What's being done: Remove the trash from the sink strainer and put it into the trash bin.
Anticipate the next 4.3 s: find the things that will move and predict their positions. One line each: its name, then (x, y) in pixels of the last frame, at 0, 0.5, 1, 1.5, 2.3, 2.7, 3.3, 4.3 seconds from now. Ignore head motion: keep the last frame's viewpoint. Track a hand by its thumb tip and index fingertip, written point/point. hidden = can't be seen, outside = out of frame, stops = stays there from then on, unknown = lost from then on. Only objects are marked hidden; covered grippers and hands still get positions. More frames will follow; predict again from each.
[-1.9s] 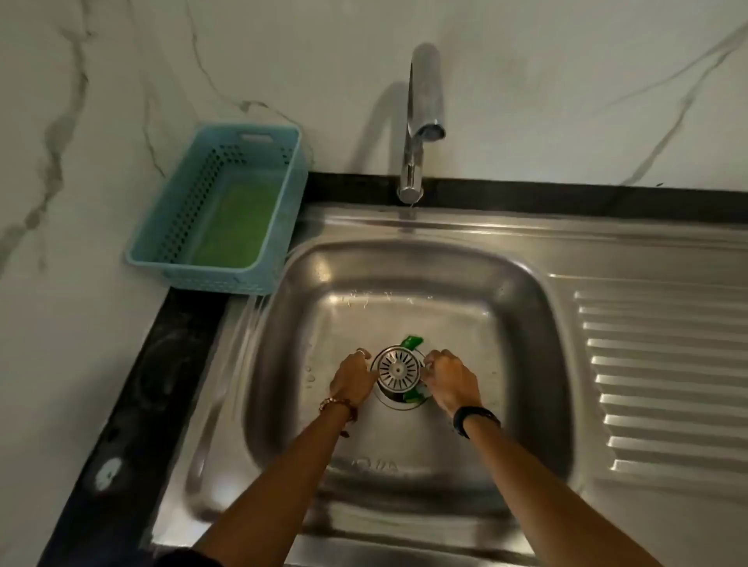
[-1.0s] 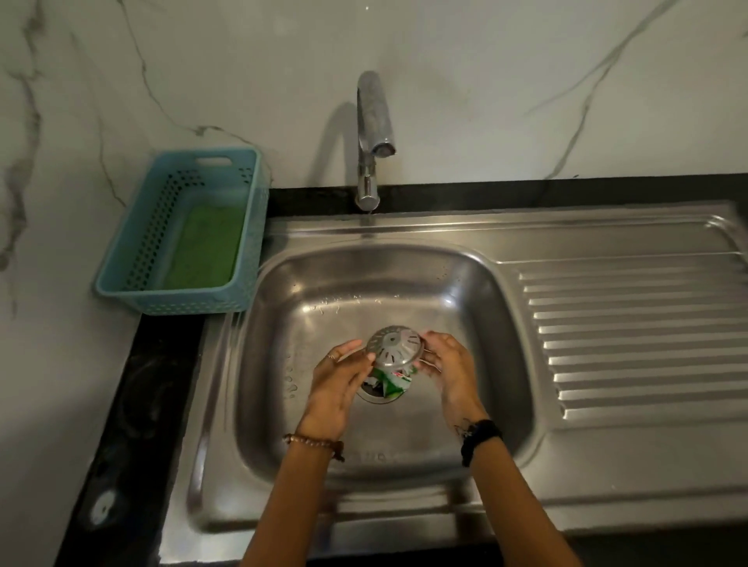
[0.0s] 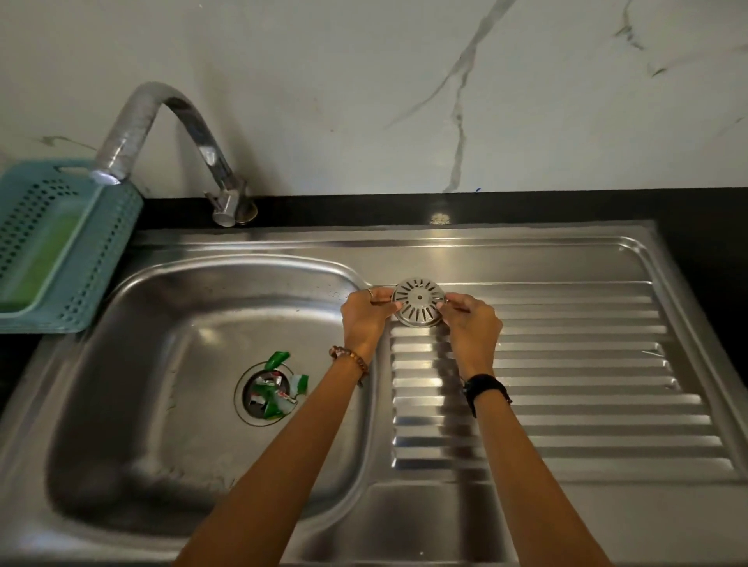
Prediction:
large green and white wrapper: (270, 400) (270, 400) (272, 395) (234, 398) outside outside hidden hidden
small green and white wrapper scrap: (299, 385) (299, 385) (305, 387) (288, 388) outside outside hidden hidden
left hand: (401, 304)/(392, 294) (280, 373)/(282, 370) (276, 401)/(270, 403) (242, 414)/(228, 428) outside outside outside (190, 430)/(198, 430)
right hand: (442, 303)/(447, 293) (305, 343)/(300, 339) (293, 372)/(310, 370) (275, 389)/(282, 378) outside outside outside (223, 412)/(216, 425)

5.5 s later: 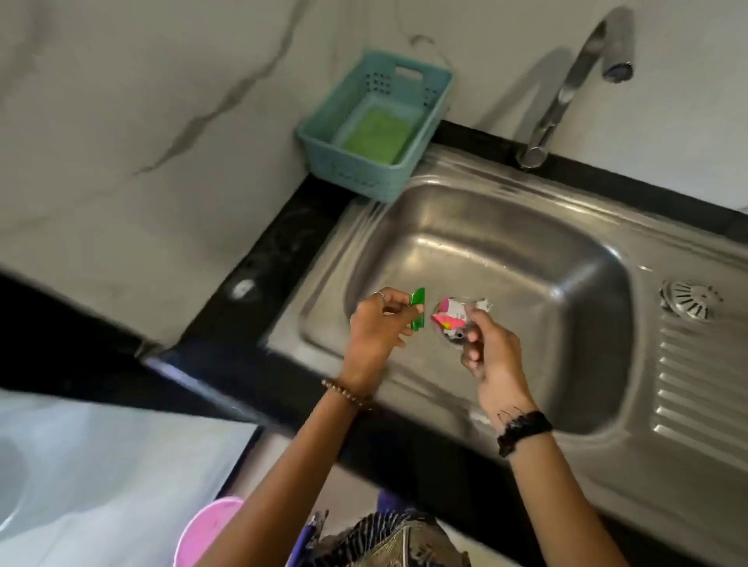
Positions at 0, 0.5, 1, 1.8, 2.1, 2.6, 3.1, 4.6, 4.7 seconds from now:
bright green wrapper strip: (417, 307) outside outside hidden hidden hidden hidden hidden hidden
pink and white wrapper: (451, 316) outside (216, 554) (231, 550) stops
small silvery white scraps: (482, 305) (482, 305) (482, 305) (482, 305) (482, 305) (481, 309) (471, 320) outside (222, 562)
left hand: (419, 309)/(417, 308) outside outside outside (293, 429)/(297, 481) (453, 305)/(451, 307) (455, 305)/(452, 307) outside outside
right hand: (467, 308)/(467, 318) outside (195, 555)/(202, 556) outside (359, 430)/(337, 467) (494, 297)/(492, 301) (475, 305)/(477, 305) outside (213, 562)/(201, 563)

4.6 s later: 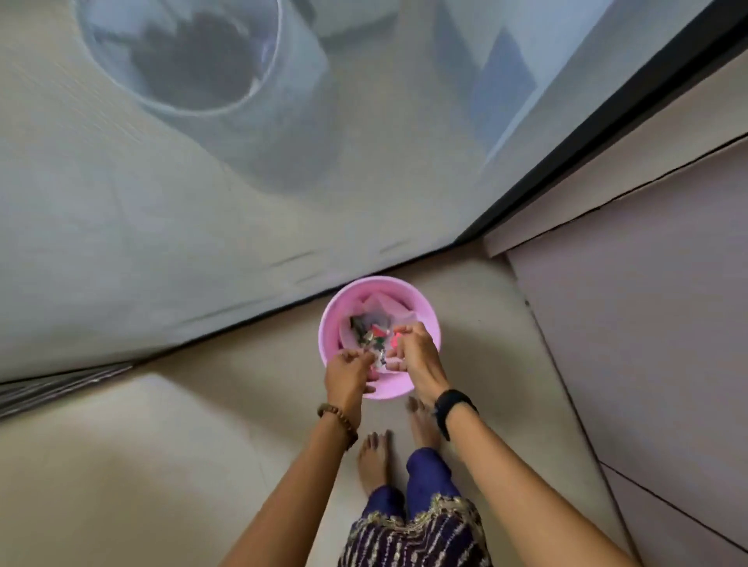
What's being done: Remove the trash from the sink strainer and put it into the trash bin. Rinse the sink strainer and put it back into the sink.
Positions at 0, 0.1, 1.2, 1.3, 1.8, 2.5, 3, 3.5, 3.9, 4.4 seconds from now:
right hand: (401, 352)/(391, 340) (389, 342)/(383, 333) unknown

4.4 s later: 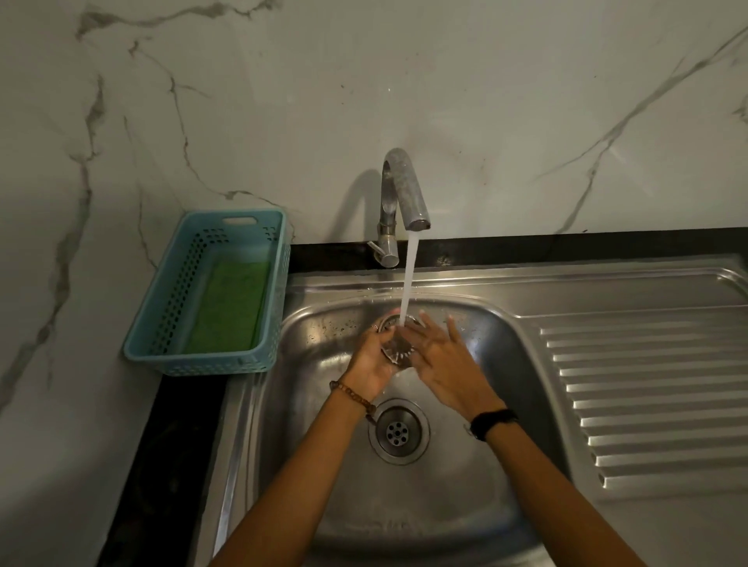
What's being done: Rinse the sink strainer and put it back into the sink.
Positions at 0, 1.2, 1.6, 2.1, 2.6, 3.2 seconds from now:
round metal sink strainer: (401, 339) (405, 332) (400, 343) (413, 385) (402, 430) (396, 428)
left hand: (398, 331)/(404, 321) (366, 282)/(369, 269) (390, 269)/(387, 232) (379, 422)/(376, 374) (392, 478)/(386, 430) (393, 462)/(382, 429)
right hand: (410, 347)/(398, 318) (417, 319)/(412, 316) (413, 346)/(411, 338) (422, 378)/(418, 365) (432, 427)/(422, 420) (408, 425)/(409, 427)

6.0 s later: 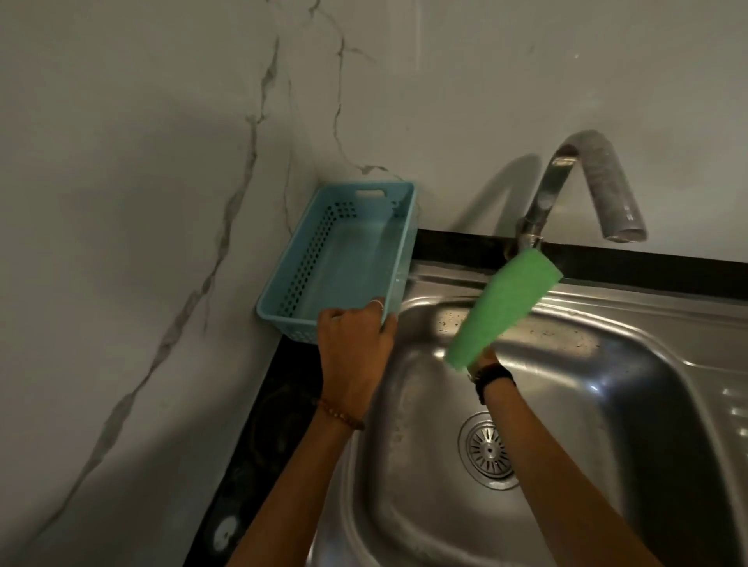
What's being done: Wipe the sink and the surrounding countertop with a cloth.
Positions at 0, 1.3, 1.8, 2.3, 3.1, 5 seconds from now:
green cleaning cloth: (505, 304) (505, 308) (613, 330) (475, 295) (532, 320) outside
left hand: (392, 309)/(379, 308) (389, 318)/(377, 322) (484, 332)/(467, 278) (438, 334)/(415, 280) (439, 348)/(414, 285) (618, 354)/(599, 284)
right hand: (471, 314)/(462, 307) (496, 332)/(483, 282) (592, 332)/(589, 288) (443, 309)/(427, 274) (514, 320)/(507, 305) outside

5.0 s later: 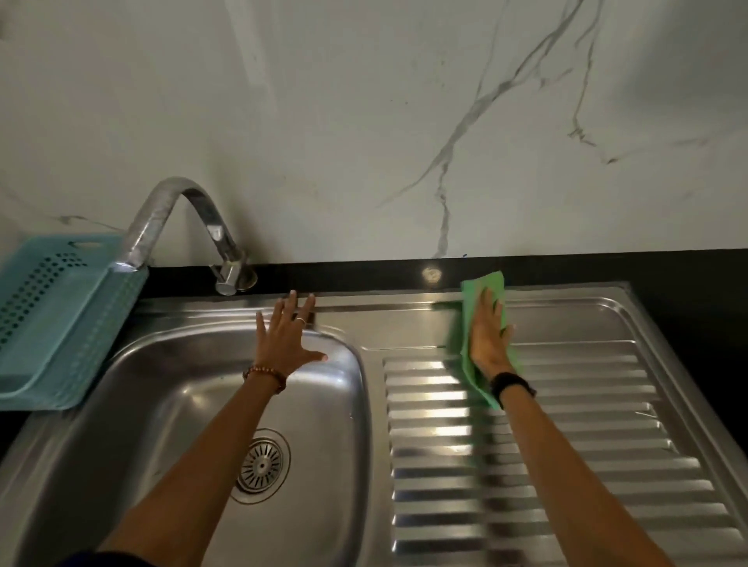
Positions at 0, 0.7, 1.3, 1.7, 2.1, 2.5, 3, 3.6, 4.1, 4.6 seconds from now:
green cleaning cloth: (485, 333) (343, 327) (456, 343) (409, 338) (441, 333) (598, 329) (611, 343) (651, 367) (647, 358) (625, 335)
left hand: (328, 352)/(306, 294) (295, 324)/(297, 288) (298, 329)/(301, 288) (301, 330)/(303, 289) (380, 338)/(368, 304) (540, 372)/(513, 326) (590, 377)/(544, 329) (626, 410)/(576, 335) (599, 412)/(571, 336) (570, 357)/(529, 315)
right hand: (461, 305)/(463, 302) (303, 341)/(305, 304) (441, 334)/(443, 305) (364, 341)/(368, 311) (406, 339)/(406, 307) (560, 329)/(563, 297) (576, 342)/(577, 307) (610, 362)/(626, 333) (610, 348)/(616, 323) (631, 318)/(607, 318)

